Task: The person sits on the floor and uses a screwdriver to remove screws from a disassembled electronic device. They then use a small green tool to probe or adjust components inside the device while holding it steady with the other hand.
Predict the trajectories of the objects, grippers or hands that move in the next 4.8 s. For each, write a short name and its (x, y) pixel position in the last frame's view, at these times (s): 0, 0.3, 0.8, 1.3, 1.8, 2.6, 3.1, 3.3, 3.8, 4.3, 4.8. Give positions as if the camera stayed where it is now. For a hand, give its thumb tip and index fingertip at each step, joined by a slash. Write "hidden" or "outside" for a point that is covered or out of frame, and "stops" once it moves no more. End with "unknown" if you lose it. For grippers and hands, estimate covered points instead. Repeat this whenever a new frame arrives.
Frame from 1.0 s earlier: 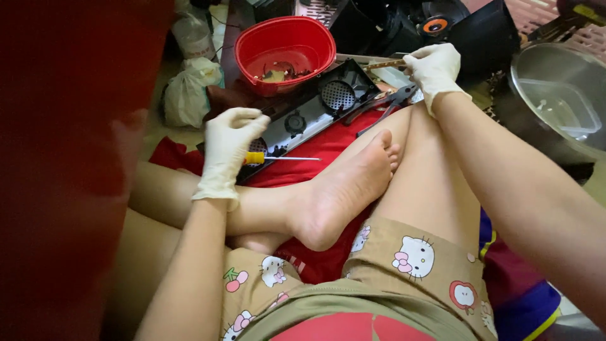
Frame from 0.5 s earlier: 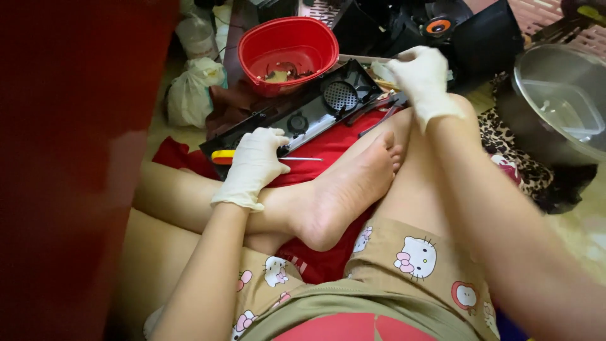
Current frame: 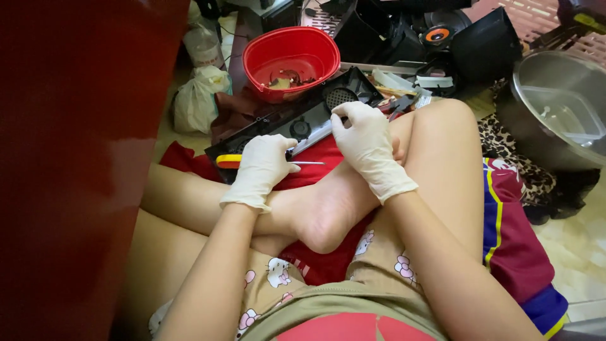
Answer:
yellow and red screwdriver: (263, 162) (261, 160) (259, 158) (260, 165) (278, 129) (309, 113) (364, 111) (368, 127) (342, 136) (325, 126) (308, 119)
left hand: (294, 169)/(295, 146) (288, 164)/(279, 152) (288, 163)/(279, 149) (273, 174)/(269, 156) (289, 144)/(281, 127) (287, 98)/(303, 102) (278, 98)/(294, 118) (265, 111)/(267, 120) (288, 157)/(283, 137) (287, 156)/(287, 145) (286, 152)/(286, 152)
right hand: (335, 117)/(332, 113) (338, 116)/(334, 114) (339, 115)/(336, 113) (340, 116)/(337, 115) (343, 116)/(340, 112) (305, 143)/(331, 78) (373, 92)/(382, 95) (378, 102)/(388, 106) (344, 113)/(354, 118) (324, 96)/(331, 109) (300, 86)/(316, 106)

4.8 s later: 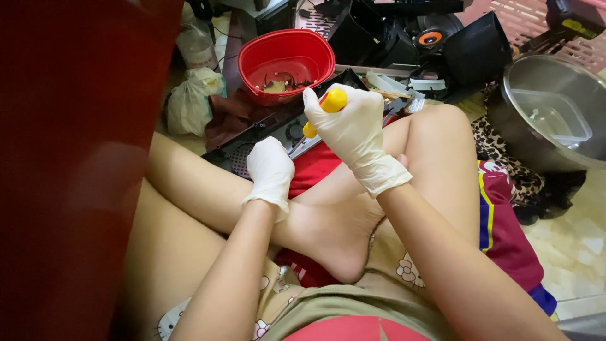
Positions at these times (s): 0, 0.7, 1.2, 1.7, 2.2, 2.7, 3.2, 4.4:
yellow and red screwdriver: (314, 124) (315, 128) (322, 120) (324, 121) (320, 124) (315, 128) (330, 118) (321, 120)
long black plastic speaker housing: (294, 130) (296, 130) (302, 126) (305, 122) (307, 126) (301, 121) stops
left hand: (288, 155)/(287, 155) (290, 156)/(284, 156) (291, 160)/(294, 150) (293, 158)/(295, 144) (301, 158)/(304, 146) (297, 154)/(299, 141) (325, 137)/(310, 99) (337, 129)/(328, 106)
right hand: (307, 92)/(322, 111) (306, 97)/(320, 115) (313, 109)/(318, 108) (319, 122)/(331, 107) (310, 113)/(321, 98) (314, 117)/(318, 110) (334, 120)/(328, 100) (328, 120)/(332, 95)

